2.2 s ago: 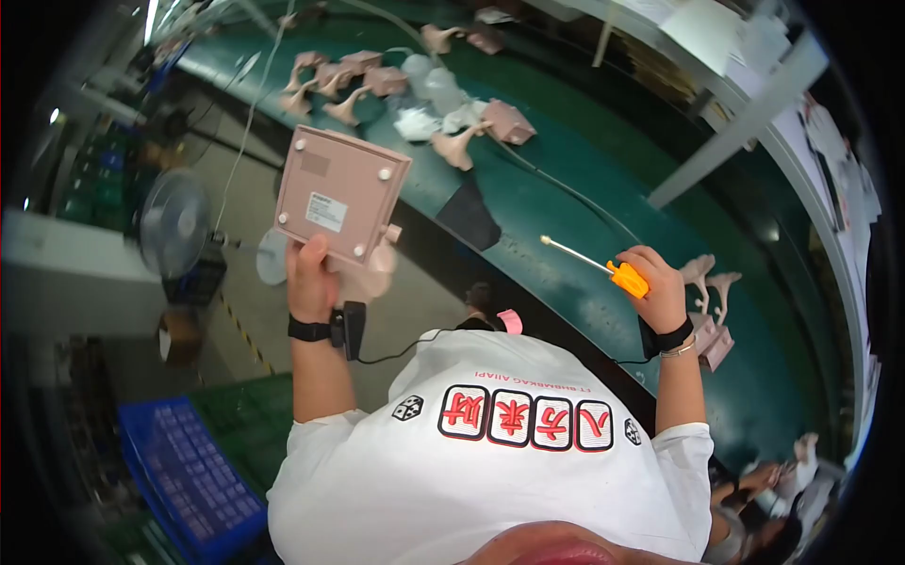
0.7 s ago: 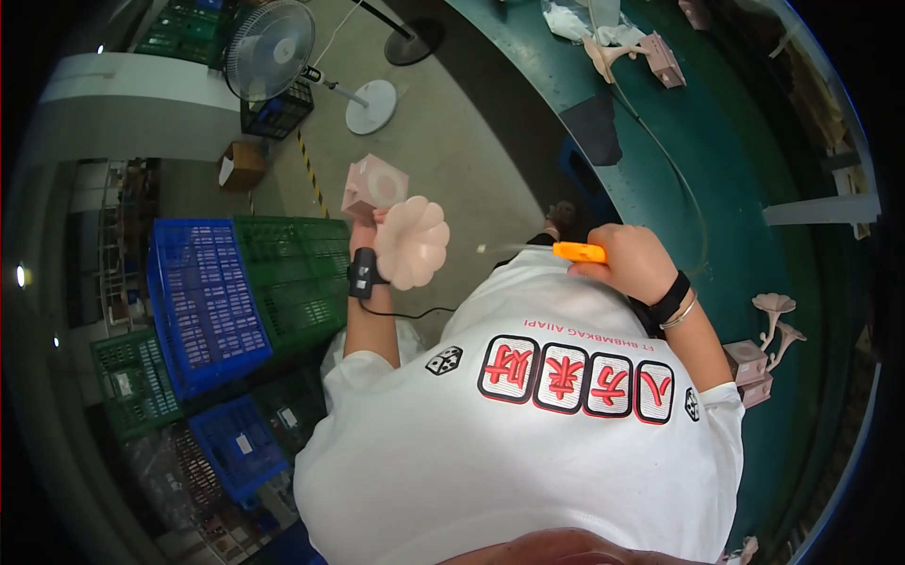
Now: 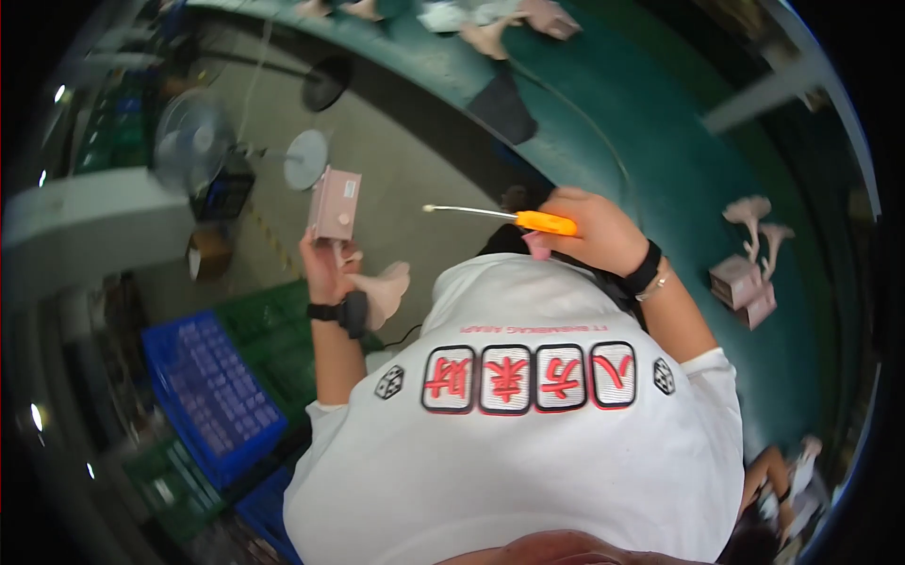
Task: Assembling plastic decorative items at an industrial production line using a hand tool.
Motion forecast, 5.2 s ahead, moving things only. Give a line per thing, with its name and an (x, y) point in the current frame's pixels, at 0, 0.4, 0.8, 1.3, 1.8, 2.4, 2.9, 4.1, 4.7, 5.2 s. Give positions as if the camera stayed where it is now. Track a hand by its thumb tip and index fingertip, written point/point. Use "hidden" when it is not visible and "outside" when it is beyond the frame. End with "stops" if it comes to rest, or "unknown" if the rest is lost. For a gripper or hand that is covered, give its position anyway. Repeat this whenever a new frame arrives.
orange air blow gun: (544, 223) (674, 228) (671, 346) (656, 353) (673, 354) (664, 330) (675, 305) (536, 208) (533, 163) (543, 215)
pink gramophone ornament: (335, 206) (638, 166) (729, 214) (728, 236) (741, 246) (797, 345) stops
pink gramophone ornament: outside outside outside outside outside outside (666, 26) (352, 220) (336, 339) (344, 248)
left hand: (312, 229)/(338, 232) (465, 182)/(488, 117) (659, 173)/(662, 170) (702, 200)/(710, 196) (711, 259)/(717, 228) (680, 65)/(660, 61) (667, 11)/(648, 11) (348, 234)/(336, 199) (317, 329)/(349, 295) (330, 256)/(312, 257)
right hand: (539, 241)/(544, 218) (650, 226)/(658, 211) (660, 322)/(665, 314) (648, 333)/(653, 326) (662, 334)/(667, 327) (647, 312)/(654, 305) (653, 281)/(668, 277) (536, 230)/(547, 209) (539, 190)/(549, 180) (549, 236)/(560, 217)

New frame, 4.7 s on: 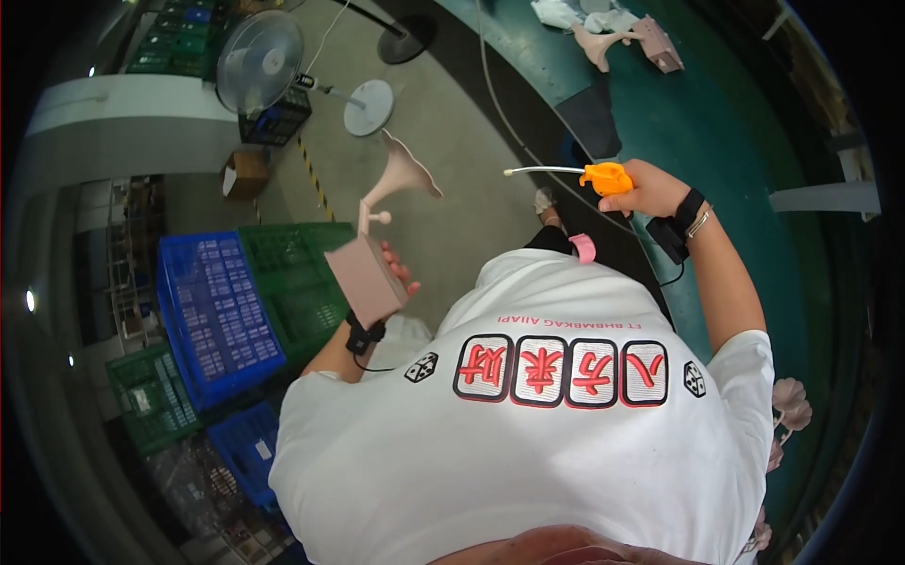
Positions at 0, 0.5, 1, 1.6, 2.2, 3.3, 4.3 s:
orange air blow gun: (605, 178) (598, 229) (705, 367) (647, 429) (697, 296) (630, 187) (581, 218)
pink gramophone ornament: (366, 278) (403, 195) (744, 272) (772, 395) (775, 408) stops
pink gramophone ornament: (656, 42) (656, 42) (656, 42) (656, 42) (668, 57) (458, 180) (438, 171)
left hand: (350, 262)/(391, 241) (385, 198)/(366, 194) (726, 243)/(724, 220) (766, 396)/(771, 364) (646, 66)/(632, 47) (416, 163)/(417, 154) (446, 163)/(435, 181)
right hand: (602, 205)/(614, 199) (597, 250)/(613, 236) (693, 352)/(703, 343) (646, 401)/(657, 402) (692, 285)/(705, 280) (627, 206)/(637, 189) (585, 237)/(593, 222)

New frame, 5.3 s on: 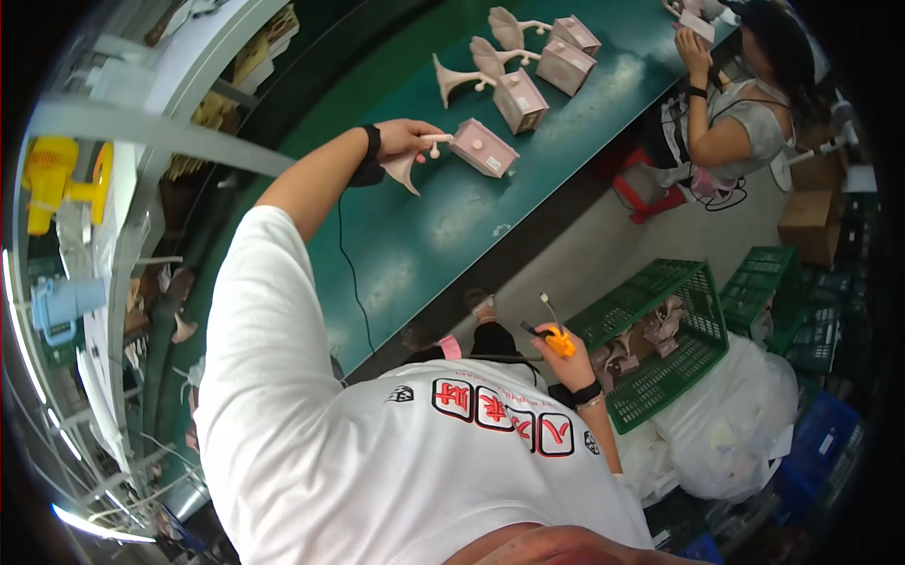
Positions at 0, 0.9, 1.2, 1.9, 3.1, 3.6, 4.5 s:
orange air blow gun: (559, 342) (505, 301) (490, 339) (427, 320) (406, 411) (382, 377) (425, 415)
pink gramophone ornament: (482, 147) (499, 116) stops
pink gramophone ornament: (180, 287) (180, 287) (195, 255) (227, 352) (398, 539) outside (395, 514)
left hand: (432, 142)/(446, 139) (250, 272)/(248, 279) (206, 247)/(220, 260) (225, 344)/(231, 324) (410, 518)/(401, 501) (443, 546)/(430, 530) (394, 512)/(396, 497)
right hand: (536, 347)/(538, 333) (490, 316)/(486, 307) (480, 348)/(479, 335) (424, 329)/(415, 314) (425, 418)/(411, 407) (402, 383)/(389, 376) (432, 415)/(416, 415)

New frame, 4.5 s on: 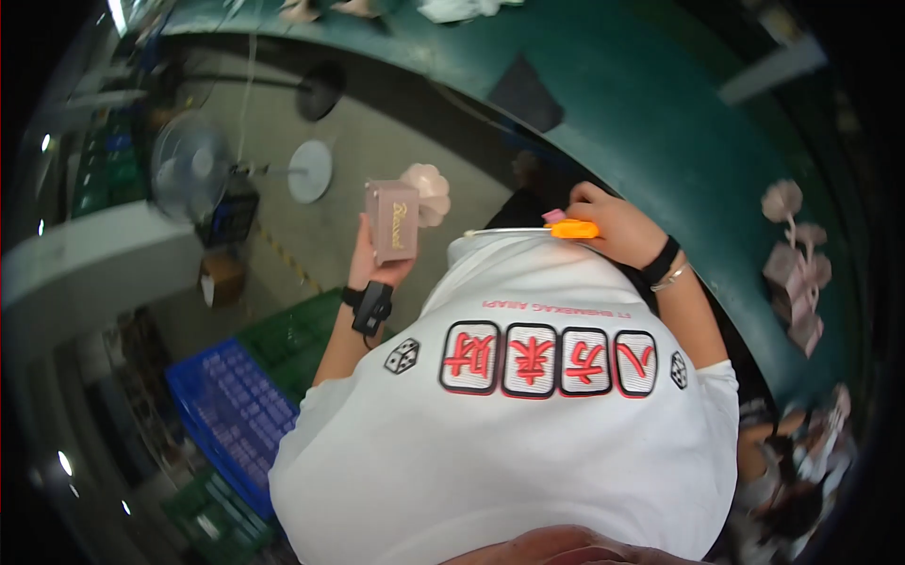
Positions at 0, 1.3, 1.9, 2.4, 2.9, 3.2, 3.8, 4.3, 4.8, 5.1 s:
orange air blow gun: (573, 229) (684, 359) (639, 167) (504, 65) (496, 51) (492, 57) (474, 85) (509, 133) (516, 160) (524, 161)
pink gramophone ornament: (393, 220) (764, 248) stops
pink gramophone ornament: outside outside outside outside outside outside (328, 64) (361, 184) (341, 179) (359, 164)
left hand: (369, 214)/(391, 209) (730, 262)/(732, 249) (453, 13)/(445, 12) outside outside outside (295, 106)/(285, 92) (322, 195)/(322, 183) (356, 199)/(349, 196) (358, 157)/(361, 165)
right hand: (575, 238)/(569, 219) (647, 333)/(659, 330) (625, 182)/(631, 169) (528, 117)/(529, 103) (520, 99)/(526, 89) (522, 99)/(526, 89) (513, 124)/(514, 107) (527, 157)/(534, 141) (531, 178)/(538, 165) (537, 184)/(541, 172)

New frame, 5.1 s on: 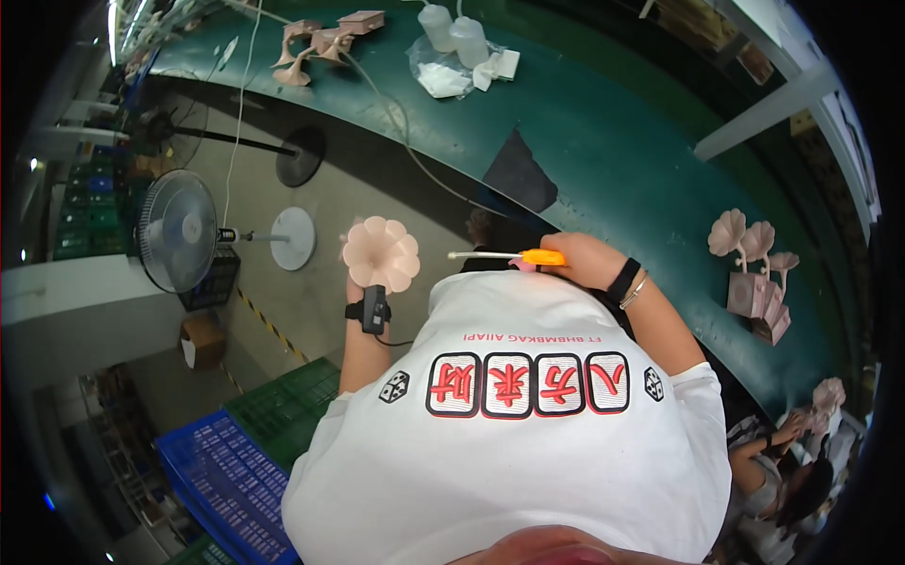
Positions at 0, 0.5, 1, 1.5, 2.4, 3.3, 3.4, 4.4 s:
orange air blow gun: (543, 257) (667, 283) (648, 302) (621, 281) stops
pink gramophone ornament: (373, 247) (490, 167) (515, 173) (471, 124) (402, 95) (369, 102) stops
translucent squeeze bottle: (470, 41) (470, 41) (470, 41) (470, 41) (470, 41) (488, 128) (490, 128) (563, 72)
left hand: (371, 239)/(372, 247) (428, 187)/(446, 192) (434, 158)/(444, 168) (409, 119)/(428, 127) (385, 98)/(389, 93) (352, 100)/(364, 97) (354, 99)/(365, 96) (345, 96)/(359, 96)
right hand: (543, 269)/(545, 257) (636, 283)/(640, 272) (633, 296)/(632, 297) (581, 272)/(578, 270) (417, 88)/(424, 96) (489, 136)/(506, 142) (489, 134)/(507, 140) (549, 85)/(575, 89)

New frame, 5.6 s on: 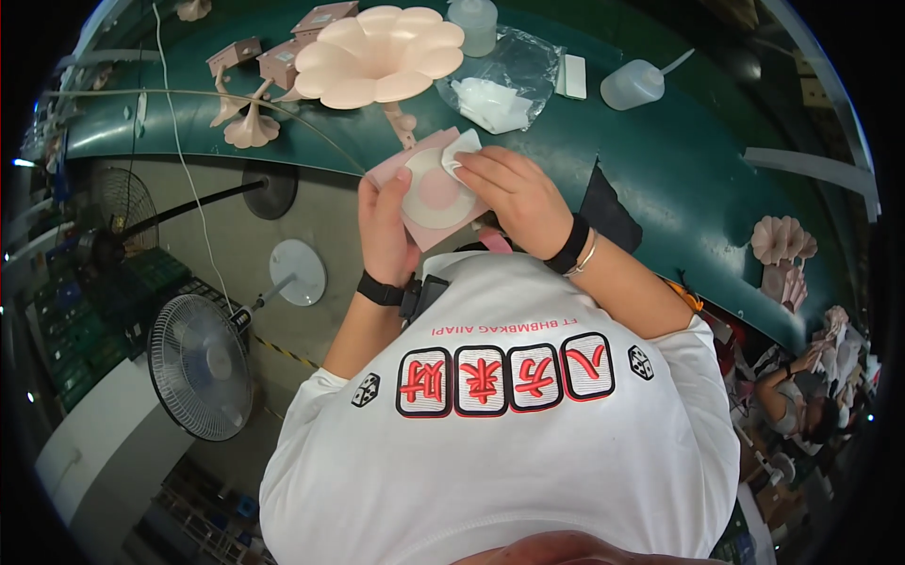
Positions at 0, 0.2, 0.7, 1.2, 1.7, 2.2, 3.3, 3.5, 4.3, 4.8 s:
orange air blow gun: (684, 295) (684, 295) (684, 295) (684, 295) (684, 295) (684, 295) (721, 295) (672, 314) (586, 284) (582, 258)
pink gramophone ornament: (428, 188) (434, 190) (489, 179) (489, 164) (499, 143) (496, 135) (531, 252) (496, 271) (333, 322) (370, 249)
white wiping cloth: (461, 151) (477, 189) (481, 174) (480, 172) (478, 129) (575, 159) (623, 176) stops
left hand: (398, 172)/(400, 164) (401, 166)/(403, 158) (428, 155)/(467, 148) (428, 147)/(463, 144) (424, 137)/(475, 134) (473, 108)/(496, 112) (506, 246)/(529, 245) (469, 274)/(492, 269) (340, 333)/(313, 309) (346, 249)/(386, 230)
right hand: (494, 218)/(468, 182) (501, 230)/(476, 199) (495, 248)/(475, 199) (494, 251)/(480, 190) (474, 224)/(468, 159) (591, 198)/(585, 179) (710, 290)/(708, 279) (678, 316)/(673, 299) (593, 297)/(609, 280) (591, 286)/(597, 271)

